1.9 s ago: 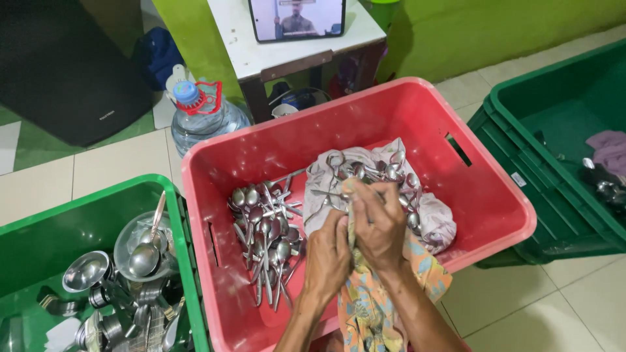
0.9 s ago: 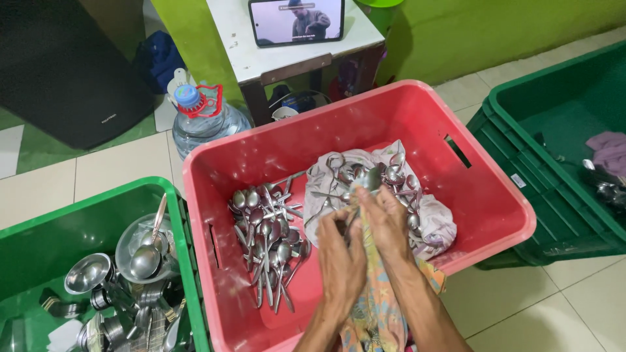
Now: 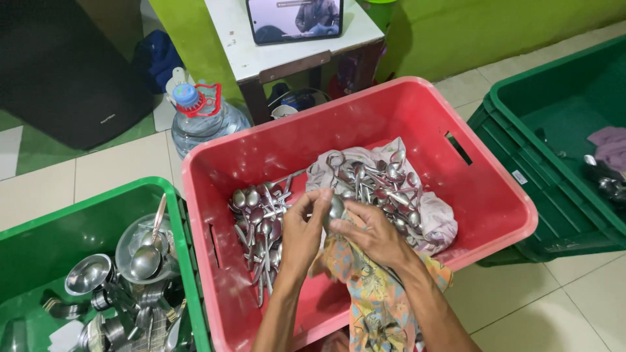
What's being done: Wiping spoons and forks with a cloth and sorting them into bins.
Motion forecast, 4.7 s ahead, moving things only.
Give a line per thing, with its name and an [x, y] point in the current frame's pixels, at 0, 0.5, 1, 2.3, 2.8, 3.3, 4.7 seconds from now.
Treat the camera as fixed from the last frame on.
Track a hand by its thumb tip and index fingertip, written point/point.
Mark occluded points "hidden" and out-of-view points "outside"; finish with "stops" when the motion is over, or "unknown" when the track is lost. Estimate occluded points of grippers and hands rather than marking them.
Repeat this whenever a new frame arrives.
steel spoon: [335, 208] [328, 220] [323, 212] [361, 216] [351, 195] [341, 210] [365, 180]
left hand: [328, 195]/[332, 196] [322, 210]/[323, 208] [303, 207]/[308, 204] [359, 228]/[359, 220] [326, 214]/[333, 215] [320, 216]/[327, 221] [342, 218]/[345, 218]
right hand: [331, 225]/[328, 225] [342, 237]/[344, 239] [349, 203]/[346, 197] [379, 186]/[371, 188] [342, 210]/[337, 192] [377, 192]/[371, 176] [363, 204]/[371, 190]

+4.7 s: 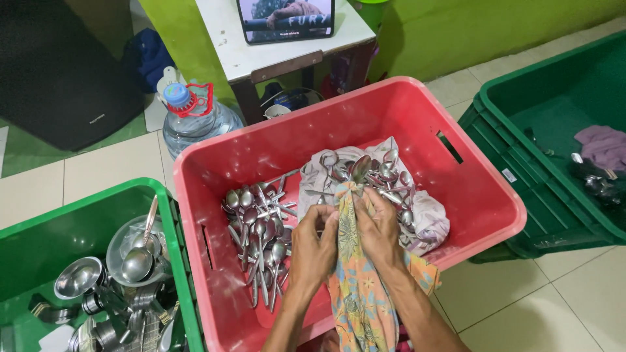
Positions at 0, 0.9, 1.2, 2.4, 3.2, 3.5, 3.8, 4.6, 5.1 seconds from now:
orange floral cloth: [364, 288] [366, 294] [367, 299] [366, 299] [362, 300] [380, 289] [371, 298] [365, 296] [367, 291]
steel spoon: [356, 178] [329, 191] [334, 215] [332, 219] [351, 184] [376, 173] [317, 210] [229, 195] hidden
left hand: [334, 216]/[336, 216] [316, 216]/[330, 220] [328, 226]/[335, 238] [333, 227]/[339, 227] [339, 224]/[337, 217] [371, 256]/[372, 243] [322, 208]/[317, 213] [240, 191]/[228, 201] [360, 248]/[353, 242]
right hand: [355, 202]/[363, 188] [353, 203]/[348, 186] [347, 196]/[343, 187] [347, 192]/[340, 180] [347, 201]/[339, 199] [373, 185]/[366, 188] [327, 233]/[329, 237] [359, 216]/[350, 221] [363, 214]/[365, 191]

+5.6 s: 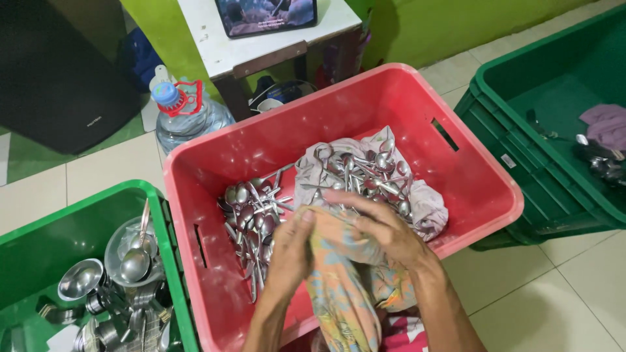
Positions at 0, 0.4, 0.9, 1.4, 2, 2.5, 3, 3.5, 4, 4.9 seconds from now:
orange floral cloth: [344, 274] [335, 287] [380, 274] [385, 275] [383, 280] [367, 286] [368, 289] [363, 274] [366, 276] [360, 262]
steel spoon: hidden hidden hidden [318, 165] [341, 157] [326, 191] [326, 208] [325, 209] [334, 204] [327, 188]
left hand: [306, 216]/[323, 223] [287, 216]/[282, 200] [311, 187]/[311, 185] [329, 187]/[319, 180] [336, 165]/[336, 160] [316, 211]/[328, 214] [318, 215]/[328, 223] [308, 212]/[322, 218] [325, 214]/[332, 223] [315, 211]/[328, 215]
right hand: [357, 231]/[333, 199] [317, 235]/[308, 221] [299, 289]/[303, 273] [302, 285]/[307, 279] [314, 260]/[319, 267] [346, 208]/[342, 193] [342, 200]/[335, 195] [357, 188]/[350, 179] [352, 185]/[344, 179] [366, 181]/[359, 178]

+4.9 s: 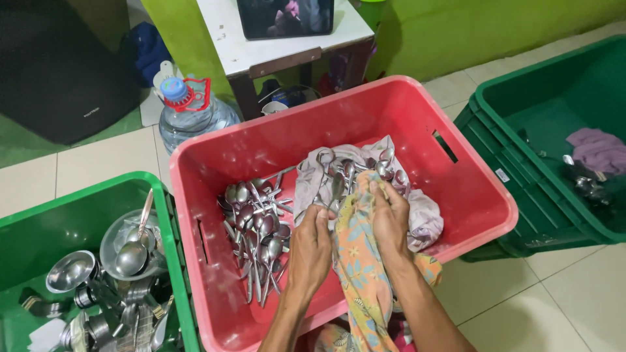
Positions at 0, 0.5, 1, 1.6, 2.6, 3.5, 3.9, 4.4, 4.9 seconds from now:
orange floral cloth: [362, 269] [378, 293] [371, 293] [368, 294] [370, 284] [373, 278] [374, 285] [374, 292] [379, 278]
steel spoon: [335, 193] [360, 184] [323, 209] [300, 213] [318, 198] [349, 220] [346, 214] [342, 187] [329, 207]
left hand: [323, 214]/[334, 220] [365, 234]/[359, 212] [336, 215]/[326, 204] [289, 198]/[298, 206] [295, 204]/[299, 203] [348, 233]/[351, 234] [336, 227]/[347, 215] [316, 213]/[319, 199] [304, 219]/[312, 215]
right hand: [373, 188]/[366, 185] [361, 197]/[356, 199] [332, 216]/[327, 227] [319, 238]/[336, 248] [352, 192]/[348, 182] [387, 182]/[382, 174] [373, 187]/[373, 184] [345, 209]/[341, 204] [384, 181]/[385, 175]

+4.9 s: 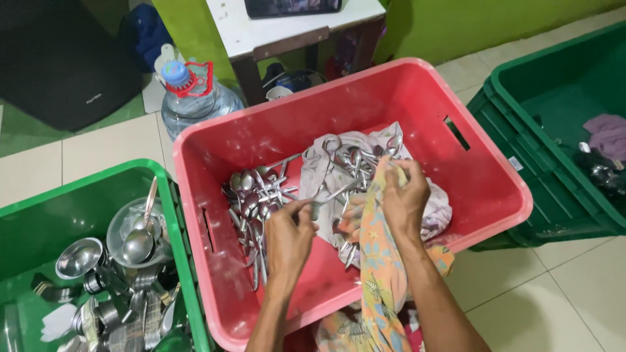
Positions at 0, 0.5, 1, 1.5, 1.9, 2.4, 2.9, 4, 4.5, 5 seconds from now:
orange floral cloth: [381, 269] [389, 263] [408, 241] [405, 244] [414, 266] [385, 279] [387, 263] [381, 253] [424, 257] [399, 273]
steel spoon: hidden hidden hidden [330, 165] [375, 171] [354, 198] [344, 188] [359, 184] [404, 157] [345, 200]
left hand: [305, 209]/[313, 205] [285, 202]/[276, 193] [334, 222]/[328, 217] [321, 181]/[315, 183] [345, 198]/[347, 204] [337, 210]/[343, 217] [323, 195]/[334, 191] [336, 199]/[338, 196] [376, 230]/[376, 210] [329, 192]/[350, 222]
right hand: [387, 170]/[388, 164] [422, 178]/[420, 176] [437, 170]/[434, 169] [432, 169]/[431, 165] [363, 187]/[357, 179] [379, 177]/[378, 169] [396, 174]/[397, 167] [401, 175]/[389, 166] [389, 170]/[382, 172] [359, 189]/[356, 180]

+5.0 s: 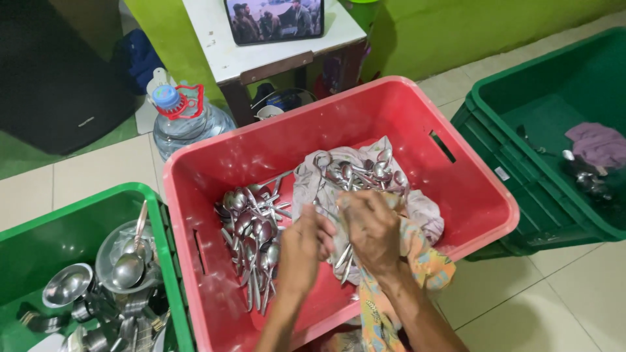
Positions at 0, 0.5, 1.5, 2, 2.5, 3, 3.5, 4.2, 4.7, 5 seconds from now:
orange floral cloth: [386, 288] [399, 274] [379, 293] [381, 296] [379, 283] [377, 296] [383, 277] [373, 283] [372, 301] [371, 273]
steel spoon: [331, 217] [318, 225] [342, 219] [347, 198] [364, 204] [343, 215] [352, 222] [316, 216] [323, 210] [324, 195]
left hand: [313, 210]/[337, 239] [305, 230]/[321, 245] [332, 226]/[339, 242] [333, 224]/[336, 230] [343, 228]/[346, 231] [343, 236]/[343, 221] [360, 238]/[358, 244] [290, 210]/[295, 209] [304, 210]/[312, 212] [293, 207]/[310, 200]
right hand: [344, 206]/[341, 197] [330, 231]/[313, 211] [364, 194]/[366, 189] [371, 202]/[372, 194] [381, 188]/[381, 182] [349, 202]/[355, 200] [377, 186]/[376, 185] [349, 217]/[347, 212] [342, 198]/[343, 199] [374, 188]/[374, 186]

